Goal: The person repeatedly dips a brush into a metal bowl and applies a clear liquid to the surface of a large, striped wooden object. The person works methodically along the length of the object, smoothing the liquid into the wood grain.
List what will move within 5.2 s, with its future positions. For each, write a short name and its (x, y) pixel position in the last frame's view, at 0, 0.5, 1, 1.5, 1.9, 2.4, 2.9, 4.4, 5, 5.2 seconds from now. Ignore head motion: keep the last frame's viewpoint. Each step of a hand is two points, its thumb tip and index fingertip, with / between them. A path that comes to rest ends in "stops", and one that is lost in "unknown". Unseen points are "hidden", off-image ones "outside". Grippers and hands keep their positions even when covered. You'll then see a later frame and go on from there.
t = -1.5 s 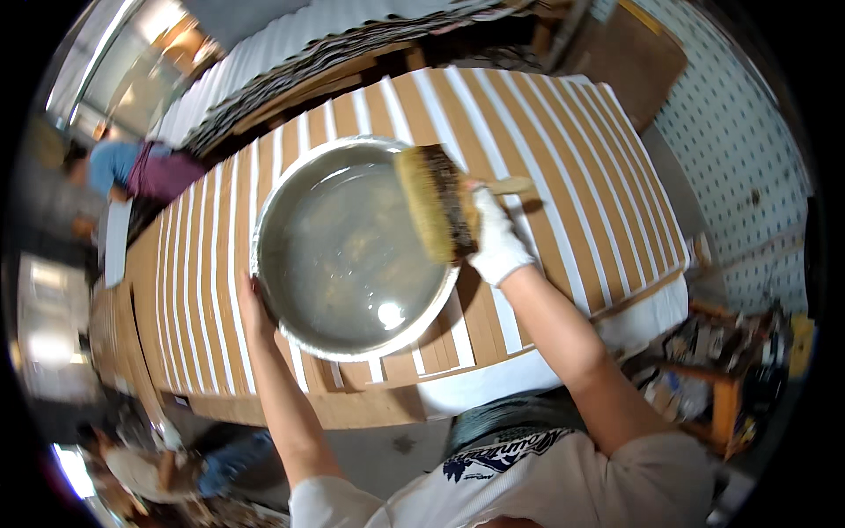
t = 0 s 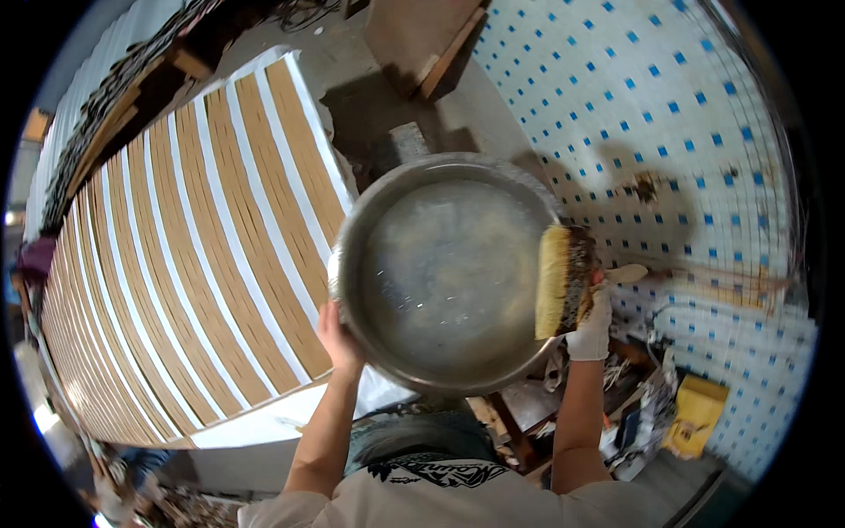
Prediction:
round metal bowl: (452, 275) (456, 197) (415, 171) (415, 179) stops
wide wooden-handled brush: (573, 280) (542, 177) (464, 134) (465, 146) (436, 180) (467, 212) (407, 184) (161, 349) (93, 379) (86, 395)
left hand: (330, 303)/(345, 302) (396, 242)/(394, 256) (385, 232)/(359, 246) (447, 282)/(425, 281) (464, 325)/(461, 319) (433, 351)/(435, 347) (328, 445)/(331, 434) (109, 404)/(103, 390) (123, 455)/(116, 447) (123, 450)/(114, 442)
right hand: (601, 279)/(585, 265) (558, 166)/(544, 164) (475, 119)/(471, 122) (480, 143)/(477, 141) (432, 182)/(453, 189) (472, 193)/(469, 198) (428, 169)/(417, 181) (158, 353)/(161, 345) (88, 388)/(88, 373) (84, 399)/(87, 393)

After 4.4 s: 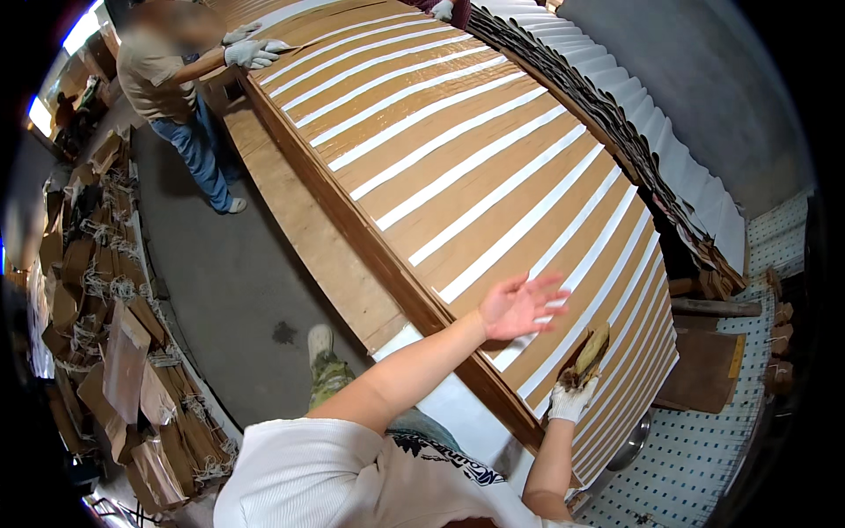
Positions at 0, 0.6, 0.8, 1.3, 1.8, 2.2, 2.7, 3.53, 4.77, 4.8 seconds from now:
wide wooden-handled brush: (585, 359) (602, 291) (486, 175) (480, 96) (522, 71) (381, 143) (352, 160) (363, 170) (539, 86) (544, 84)
left hand: (527, 271)/(552, 271) (386, 244)/(402, 229) (330, 197)/(348, 178) (306, 207)/(332, 200) (303, 211)/(322, 206) (297, 216)/(335, 196) (303, 171)/(319, 148) (321, 171)/(315, 159) (319, 193)/(310, 162) (321, 193)/(312, 161)
right hand: (601, 372)/(593, 364) (613, 296)/(613, 291) (492, 174)/(502, 187) (480, 103)/(503, 104) (524, 78)/(533, 74) (406, 156)/(397, 133) (366, 175)/(366, 151) (384, 183)/(383, 158) (539, 92)/(550, 89) (544, 90)/(554, 87)

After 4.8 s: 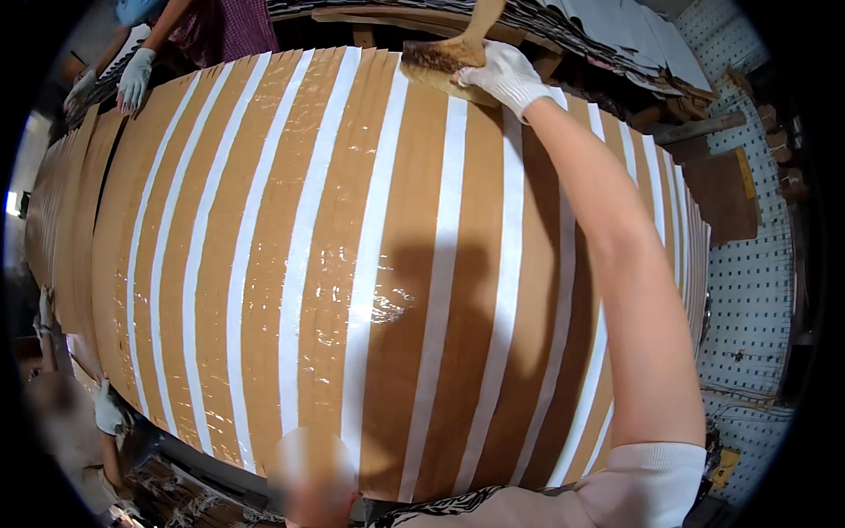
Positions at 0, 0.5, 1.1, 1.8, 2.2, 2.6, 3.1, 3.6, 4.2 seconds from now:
wide wooden-handled brush: (449, 58) (397, 40) (418, 410) (422, 493) (430, 503) (481, 338) (466, 70) (363, 52) (548, 120)
left hand: (355, 494)/(308, 478) (354, 497)/(306, 479) (354, 480)/(306, 468) (354, 471)/(309, 469) (352, 477)/(316, 479) (351, 477)/(300, 469) (353, 493)/(306, 477) (356, 492)/(315, 480) (365, 490)/(318, 476)
right hand: (459, 71)/(468, 52) (411, 56)/(429, 32) (453, 436)/(445, 432) (438, 496)/(436, 476) (469, 492)/(440, 494) (492, 366)/(521, 338) (475, 86)/(493, 65) (363, 38)/(373, 50) (548, 109)/(566, 116)

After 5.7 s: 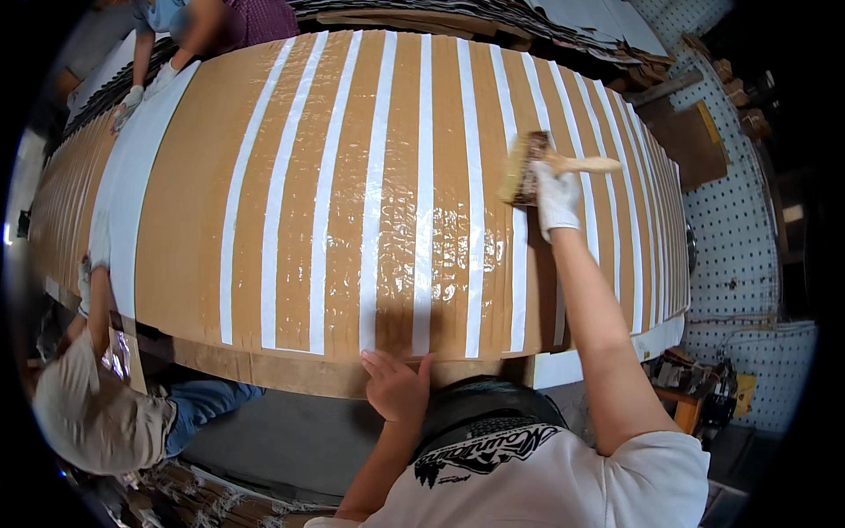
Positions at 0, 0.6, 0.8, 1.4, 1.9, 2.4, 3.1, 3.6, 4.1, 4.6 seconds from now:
wide wooden-handled brush: (537, 168) (497, 232) (572, 248) (551, 277) (429, 369) (492, 339) (598, 331) (618, 383) (642, 414) (668, 416)
left hand: (427, 357)/(375, 348) (404, 364)/(372, 351) (395, 370)/(376, 350) (393, 375)/(378, 349) (355, 379)/(344, 352) (357, 375)/(339, 345) (467, 438)/(448, 430) (481, 438)/(469, 425) (529, 435)/(517, 421) (626, 403)/(622, 385)
right hand: (539, 162)/(545, 164) (491, 240)/(499, 249) (574, 247)/(584, 259) (549, 286)/(560, 287) (454, 360)/(432, 349) (511, 346)/(500, 332) (613, 327)/(599, 319) (633, 378)/(620, 372) (655, 416)/(645, 408) (674, 419)/(670, 414)

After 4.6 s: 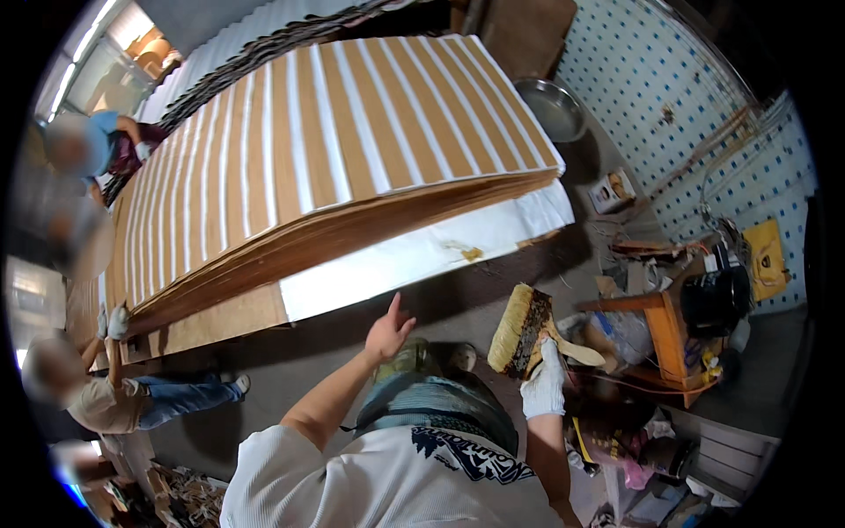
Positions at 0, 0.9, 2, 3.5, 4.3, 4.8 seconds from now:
wide wooden-handled brush: (529, 334) (583, 190) (572, 127) (345, 70) (226, 160) (186, 179)
left hand: (411, 321)/(399, 298) (450, 136)/(460, 157) (429, 156)/(442, 177) (434, 361)/(432, 357) (232, 314)/(221, 302) (205, 289)/(200, 268)
right hand: (547, 338)/(542, 329) (596, 187)/(593, 191) (575, 117)/(574, 122) (352, 55)/(346, 62) (227, 152)/(233, 149) (188, 175)/(191, 163)

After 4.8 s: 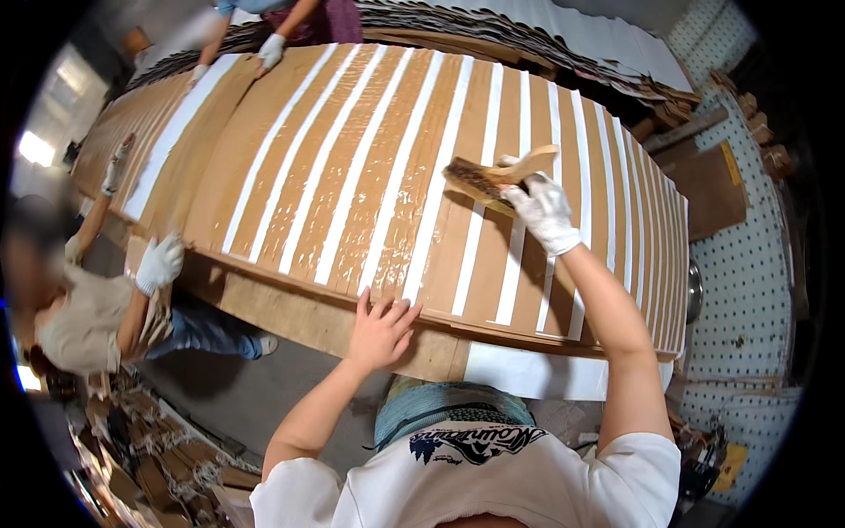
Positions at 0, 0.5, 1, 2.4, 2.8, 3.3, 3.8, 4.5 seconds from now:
wide wooden-handled brush: (488, 182) (476, 104) (470, 99) (425, 268) (414, 295) (449, 269) (490, 225) (506, 72)
left hand: (409, 332)/(419, 304) (402, 352)/(417, 332) (401, 347)/(414, 333) (400, 342)/(421, 316) (361, 310)/(355, 288) (367, 303)/(353, 295) (407, 309)/(370, 312) (400, 329)/(353, 311)
right hand: (505, 187)/(510, 169) (483, 114)/(498, 108) (481, 106)/(485, 97) (447, 279)/(438, 265) (446, 299)/(432, 279) (477, 286)/(460, 268) (512, 239)/(515, 222) (519, 80)/(523, 73)

